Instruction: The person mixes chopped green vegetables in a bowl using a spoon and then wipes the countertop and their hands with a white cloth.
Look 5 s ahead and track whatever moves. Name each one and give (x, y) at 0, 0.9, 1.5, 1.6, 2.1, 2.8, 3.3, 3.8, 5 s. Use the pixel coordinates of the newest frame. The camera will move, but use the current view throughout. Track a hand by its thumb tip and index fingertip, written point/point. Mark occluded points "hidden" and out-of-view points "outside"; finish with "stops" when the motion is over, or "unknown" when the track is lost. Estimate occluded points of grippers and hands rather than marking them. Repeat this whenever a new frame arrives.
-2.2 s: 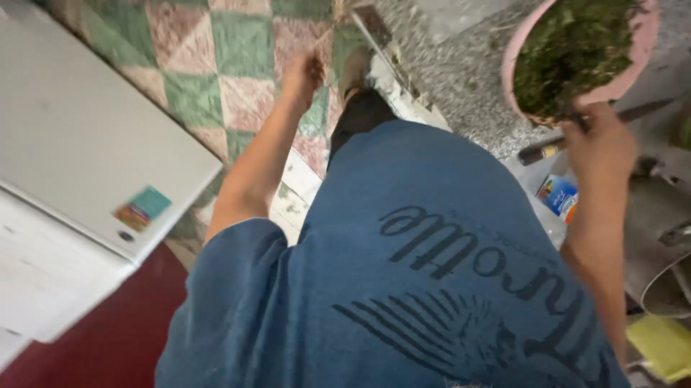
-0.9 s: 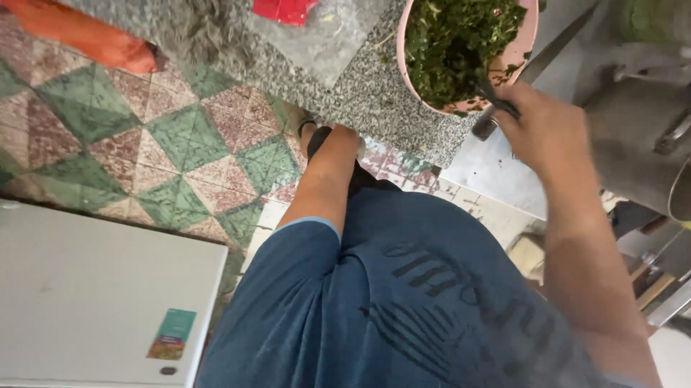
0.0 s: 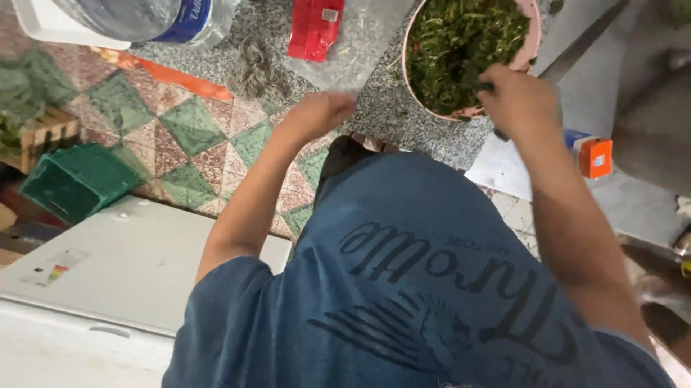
pink bowl of chopped greens: (470, 52) (464, 44) (475, 69) (474, 69) (476, 71) (469, 83) (471, 81) stops
black slotted spatula: (480, 85) (523, 50) (528, 91) (533, 75) (520, 106) (515, 135) (477, 123) (501, 124) (501, 103)
left hand: (350, 112)/(351, 110) (409, 34)/(400, 47) (425, 56)/(413, 69) (423, 56)/(413, 67) (424, 55)/(426, 27) (420, 58)/(434, 35) (419, 61)/(433, 38) (419, 61)/(432, 38) (420, 60)/(427, 35)
right hand: (483, 93)/(483, 81) (533, 68)/(524, 59) (539, 104)/(531, 89) (556, 92)/(549, 73) (537, 129)/(536, 102) (535, 165)/(536, 163) (485, 167)/(482, 131) (513, 135)/(510, 124) (513, 139)/(508, 100)

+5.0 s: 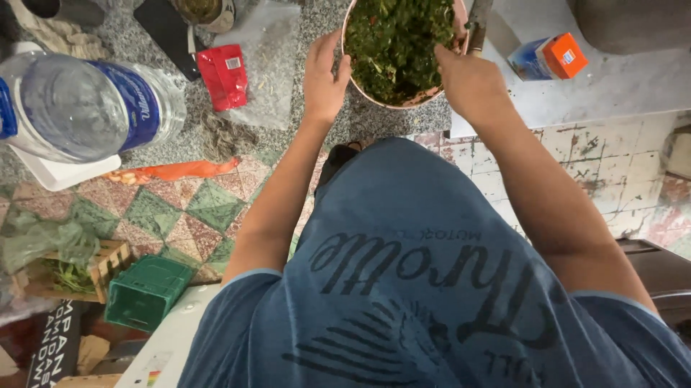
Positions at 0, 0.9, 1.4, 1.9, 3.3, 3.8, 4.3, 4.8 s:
black slotted spatula: (434, 52) (405, 13) (401, 91) (463, 37) (421, 51) (434, 53) (448, 54) (437, 61)
left hand: (345, 55)/(340, 31) (349, 73)/(336, 45) stops
right hand: (463, 78)/(440, 45) (437, 39)/(426, 23) (462, 107)/(414, 95) (493, 42)/(482, 33) (444, 49)/(437, 52) (423, 46)/(409, 64) (463, 63)/(458, 51) (449, 78)/(448, 53)

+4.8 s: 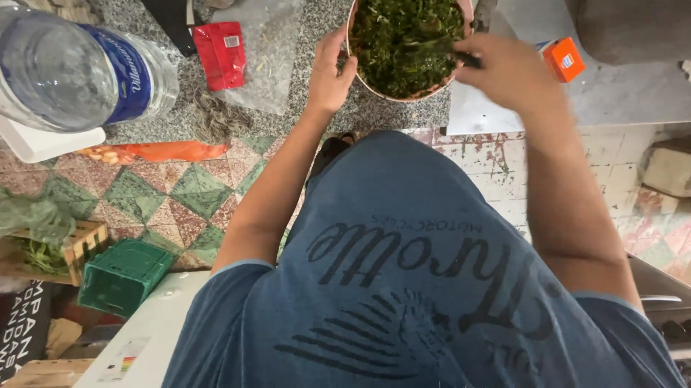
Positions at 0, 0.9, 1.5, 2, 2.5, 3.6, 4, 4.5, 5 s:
black slotted spatula: (445, 52) (494, 20) (432, 65) (439, 56) (441, 65) (430, 56) (445, 52) outside (683, 75)
left hand: (353, 58)/(347, 26) (354, 58)/(346, 27) (352, 59)/(345, 24) (351, 59)/(345, 27) (352, 57)/(345, 22) (356, 50)/(349, 22) (336, 53)/(320, 27) (446, 100)/(449, 79) (481, 124)/(487, 100)
right hand: (456, 70)/(457, 45) (526, 47)/(510, 45) (452, 106)/(446, 73) (457, 75)/(449, 60) (461, 103)/(457, 111) (446, 101)/(453, 104) (483, 100)/(485, 95) outside outside

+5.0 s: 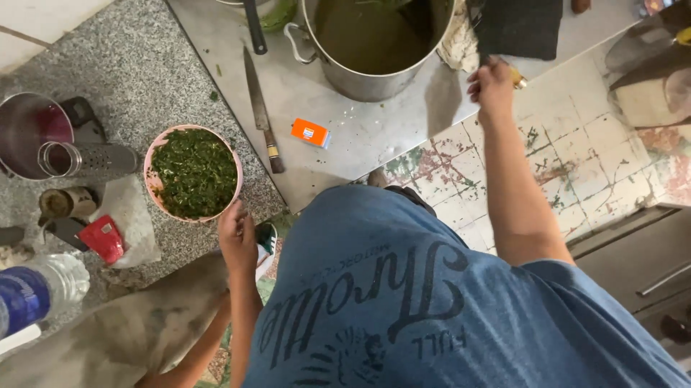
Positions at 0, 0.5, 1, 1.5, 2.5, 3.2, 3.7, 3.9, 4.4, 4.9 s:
metal spoon: hidden hidden hidden (312, 66) (225, 125) (173, 157) (193, 154) (194, 149) (186, 156) (184, 157)
left hand: (248, 218)/(239, 200) (220, 221)/(209, 204) (192, 249)/(185, 234) (192, 246)/(188, 230) (209, 260)/(201, 244) (169, 222)/(150, 208) (166, 225)/(148, 211) (169, 223)/(150, 210) stops
right hand: (483, 74)/(479, 64) (365, 113)/(366, 113) (289, 52)/(299, 47) (321, 70)/(312, 56) (247, 142)/(228, 132) (186, 167)/(183, 164) (191, 155)/(193, 157) (190, 146)/(192, 151) (183, 151)/(186, 156) (183, 145)/(186, 153)

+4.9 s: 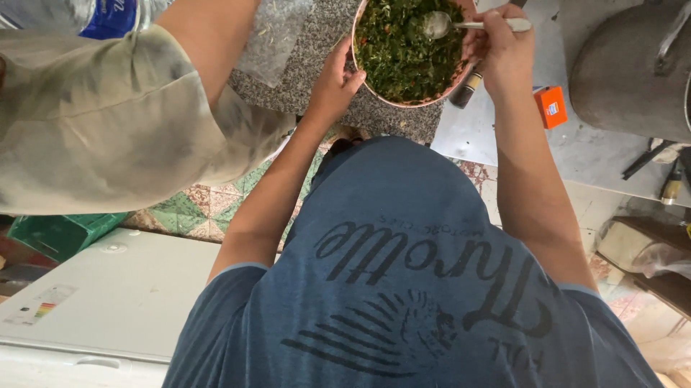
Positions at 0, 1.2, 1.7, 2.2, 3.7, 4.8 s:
pink bowl of chopped greens: (415, 45) (416, 42) (417, 28) (414, 28) (414, 30) (415, 34)
metal spoon: (470, 25) (500, 16) (657, 128) (690, 96) outside (407, 31)
right hand: (490, 14)/(479, 24) outside/(522, 12) outside outside (430, 22)/(420, 17) (449, 64)/(439, 68)

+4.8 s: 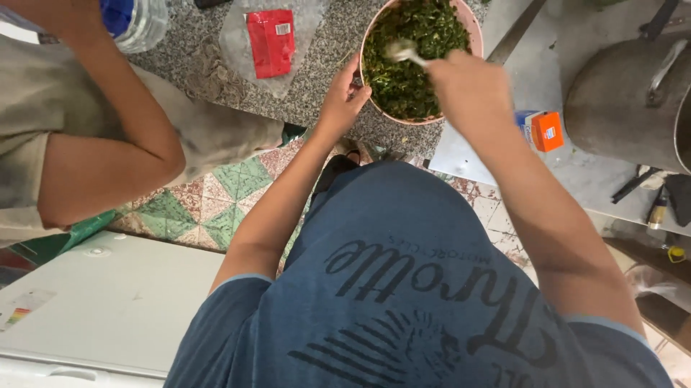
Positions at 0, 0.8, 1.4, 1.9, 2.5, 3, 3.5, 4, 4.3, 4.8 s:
black slotted spatula: (636, 183) (636, 183) (636, 183) (636, 183) (636, 183) (636, 183) (636, 183) (636, 183) (636, 183) (684, 161)
metal spoon: (416, 57) (408, 85) (417, 107) (430, 84) (447, 100) (464, 75) (469, 77) (469, 77) (469, 77) hidden
left hand: (369, 88)/(359, 53) (367, 89)/(357, 53) (370, 89)/(360, 52) (371, 88)/(359, 53) (369, 89)/(356, 54) (341, 101)/(335, 73) (296, 66)/(288, 30) (332, 140)/(331, 116) (400, 183)/(401, 166) (553, 207)/(565, 192)
right hand: (454, 90)/(445, 93) (429, 105)/(426, 115) (434, 121)/(432, 118) (455, 100)/(450, 107) (459, 103)/(456, 107) (468, 92)/(472, 68) (501, 217)/(508, 202) (537, 259)/(544, 247) (574, 227)/(582, 221) (648, 186)/(664, 186)

